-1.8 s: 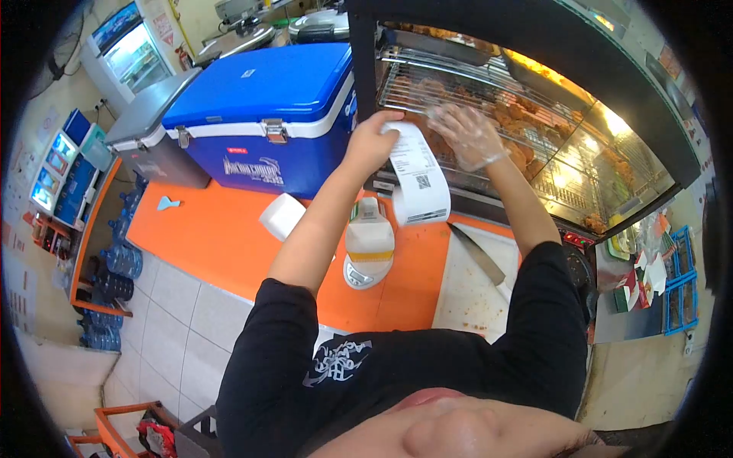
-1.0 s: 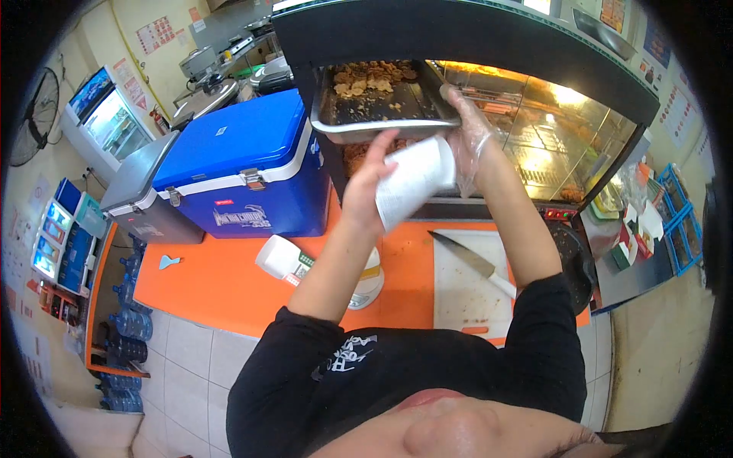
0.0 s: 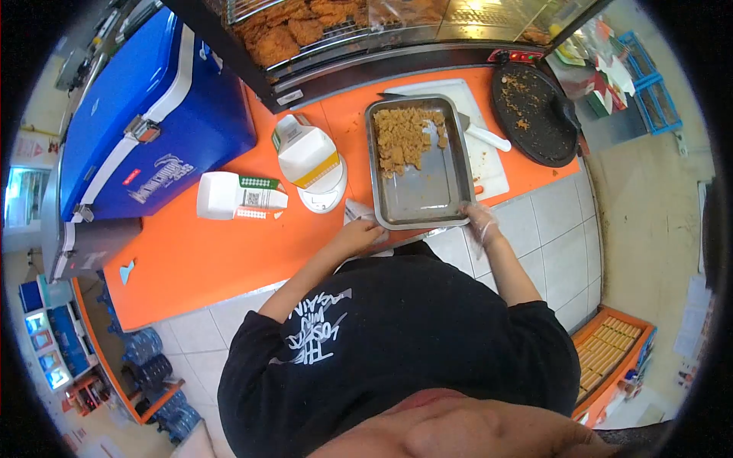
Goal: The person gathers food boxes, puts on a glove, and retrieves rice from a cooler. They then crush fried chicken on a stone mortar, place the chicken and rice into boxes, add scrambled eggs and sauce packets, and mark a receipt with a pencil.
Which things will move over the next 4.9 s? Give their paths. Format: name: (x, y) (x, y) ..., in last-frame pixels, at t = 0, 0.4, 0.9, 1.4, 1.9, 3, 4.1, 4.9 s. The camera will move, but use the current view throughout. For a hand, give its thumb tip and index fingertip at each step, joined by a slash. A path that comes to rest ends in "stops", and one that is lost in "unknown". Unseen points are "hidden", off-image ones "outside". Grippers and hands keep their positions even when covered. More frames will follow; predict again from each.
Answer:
white paper receipt: (361, 214) (360, 217) (324, 253) (310, 225) (311, 233) (305, 234) (324, 276) (318, 280)
steel tray of small chicken bites: (419, 161) (397, 157) stops
left hand: (379, 228)/(376, 229) (377, 228)/(376, 227) (312, 255)/(318, 258) (301, 184)/(299, 198) (296, 189)/(294, 201) (289, 200)/(288, 212) (306, 266)/(308, 270) unknown
right hand: (464, 202)/(463, 195) (385, 157)/(377, 144) (375, 125)/(367, 118) (308, 157)/(299, 154) (367, 134)/(356, 132) (329, 153)/(324, 142) (375, 148)/(372, 146) (384, 124)/(377, 121)

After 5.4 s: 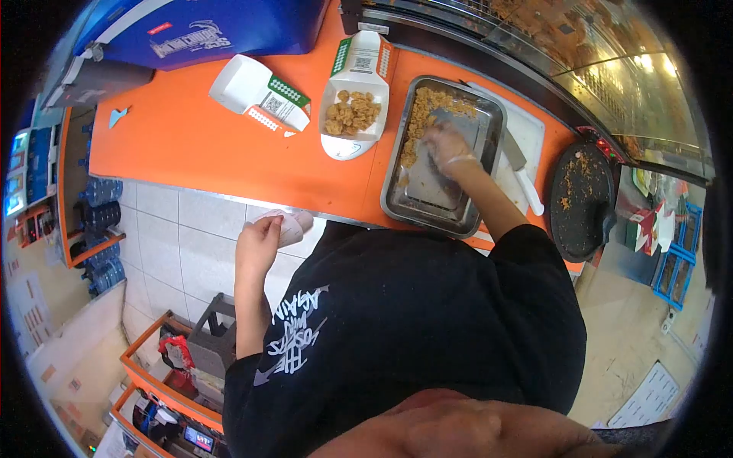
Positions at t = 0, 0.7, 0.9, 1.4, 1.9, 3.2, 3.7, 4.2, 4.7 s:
white paper receipt: (289, 227) (288, 231) (296, 231) (297, 232) (296, 233) (290, 242) (293, 233) (325, 246) (242, 272)
steel tray of small chicken bites: (443, 157) (443, 157) (443, 157) (443, 157) (443, 157) (443, 157) (438, 153) (440, 165) (176, 163)
left hand: (277, 216)/(275, 217) (283, 220)/(280, 221) (283, 219)/(280, 220) (284, 220)/(280, 221) (283, 224)/(280, 224) (279, 230)/(276, 230) (287, 220)/(284, 217) (311, 238)/(310, 235) (228, 265)/(232, 266)
right hand: (416, 135)/(421, 118) (436, 124)/(434, 112) (439, 125)/(437, 114) (430, 145)/(422, 134) (406, 151)/(407, 136) (390, 87)/(391, 80) (474, 173)/(485, 171) (531, 147)/(524, 117) (204, 146)/(217, 141)

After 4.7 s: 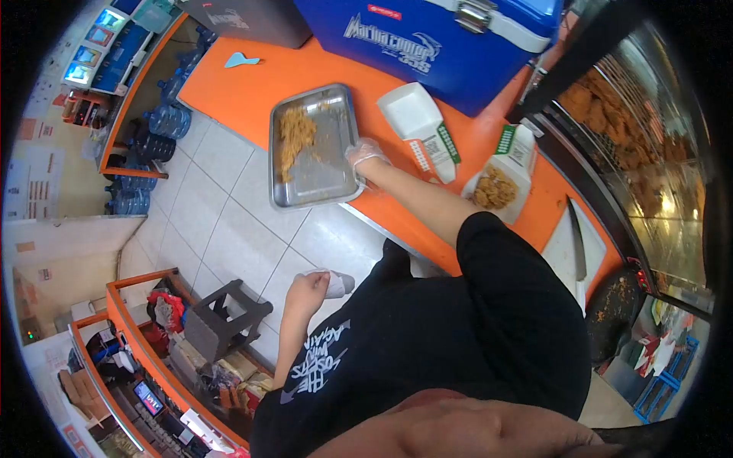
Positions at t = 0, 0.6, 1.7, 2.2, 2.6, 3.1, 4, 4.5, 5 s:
white paper receipt: (336, 284) (388, 211) hidden (435, 234) (442, 205) (438, 232) (669, 211) (624, 313) (632, 314)
steel tray of small chicken bites: (314, 145) (317, 113) stops
green and orange paper food box: (500, 177) (500, 179) (583, 290) stops
green and orange paper food box: (417, 124) (417, 124) (489, 235) (519, 180) (541, 179) (532, 181) stops
left hand: (327, 272)/(324, 273) (405, 161)/(392, 176) (472, 177)/(473, 186) (463, 210)/(442, 206) (470, 215)/(451, 208) (453, 197)/(437, 202) (683, 189)/(682, 149) (643, 295)/(656, 229) (652, 294)/(663, 224)
right hand: (349, 147)/(359, 148) (514, 203)/(515, 201) (554, 275)/(553, 261) (502, 212)/(501, 203) (536, 190)/(543, 176) (657, 190)/(659, 188) unknown

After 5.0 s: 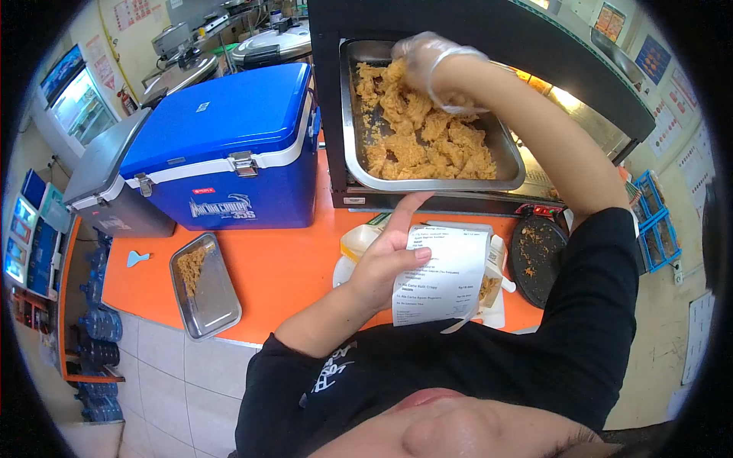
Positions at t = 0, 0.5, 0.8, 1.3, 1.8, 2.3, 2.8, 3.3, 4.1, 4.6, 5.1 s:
white paper receipt: (441, 275) (443, 261) (447, 265) (437, 233) (431, 110) (420, 108) (418, 114) (425, 137) (426, 217) (424, 177) (395, 110)
steel tray of crispy chicken skin: (426, 124) (428, 123) (429, 126) (418, 106) hidden hidden hidden (399, 73) (413, 104) (411, 99) hidden
left hand: (425, 252)/(425, 190) (428, 243)/(429, 187) (434, 240)/(436, 187) (420, 200)/(417, 152) (402, 71)/(398, 56) (400, 73)/(410, 71) (397, 79)/(404, 75) (403, 115)/(402, 90) (412, 197)/(411, 154) (403, 152)/(404, 122) (371, 92)/(370, 70)
right hand: (411, 78)/(400, 62) (391, 113)/(404, 79) (398, 117)/(407, 89) (442, 78)/(457, 53) (451, 243)/(445, 223) (342, 270)/(341, 253) (359, 257)/(360, 250) (477, 207)/(465, 204) (409, 133)/(413, 107) (448, 41)/(446, 43) (351, 247)/(349, 243)

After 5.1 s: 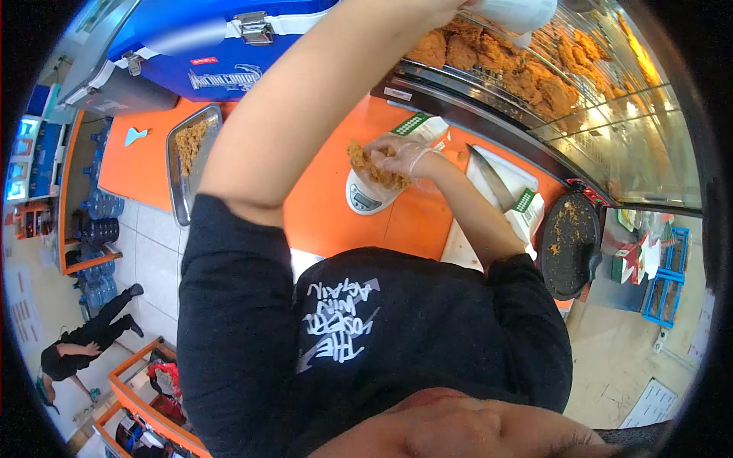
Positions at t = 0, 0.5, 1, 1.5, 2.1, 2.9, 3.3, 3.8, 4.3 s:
white paper receipt: (518, 14) (270, 165) (265, 186) (594, 39) (557, 283) (560, 262) (588, 152) (522, 90) (261, 247)
steel tray of crispy chicken skin: hidden hidden hidden outside (597, 64) (558, 53) outside hidden hidden
left hand: outside (238, 159)/(244, 133) (252, 184)/(259, 165) (568, 5)/outside (569, 261)/(591, 169) (558, 256)/(573, 169) (595, 116)/(589, 66) (511, 71)/(515, 15) (250, 257)/(256, 238)
right hand: (381, 151)/(381, 145) (355, 153)/(359, 142) (380, 177)/(384, 174) (679, 134)/(680, 122) (606, 88)/(589, 38) (590, 38)/(588, 11) unknown

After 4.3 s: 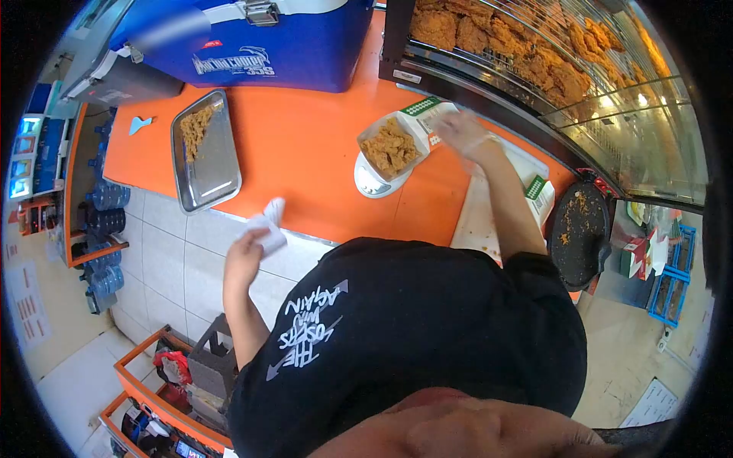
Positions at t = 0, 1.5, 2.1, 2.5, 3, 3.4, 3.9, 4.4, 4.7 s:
white paper receipt: (267, 230) hidden hidden (362, 252) (356, 237) (334, 211) (326, 155) (500, 250) (591, 310)
green and orange paper food box: (538, 200) (538, 200) (538, 200) (538, 200) (538, 200) (538, 200) (529, 228) (554, 339) (577, 366)
green and orange paper food box: (397, 142) (397, 142) (397, 142) (397, 142) (397, 142) (397, 142) (392, 136) (556, 248) (609, 319)
sliding glass warmer door: hidden (618, 120) (600, 109) (536, 65) (542, 49) stops
left hand: (255, 241)/(262, 221) (331, 246)/(326, 245) (401, 261)/(391, 260) (371, 226)/(356, 227) (344, 227)/(333, 229) (339, 176)/(321, 180) (356, 128)/(347, 124) (519, 236)/(511, 227) (604, 306)/(602, 297)
right hand: (433, 131)/(441, 129) (650, 172)/(652, 174) (660, 170)/(658, 170) (621, 122)/(622, 116) (647, 140)/(642, 141) (630, 186)/(633, 180) (518, 256)/(517, 256) (537, 356)/(534, 354) (562, 381)/(560, 378)

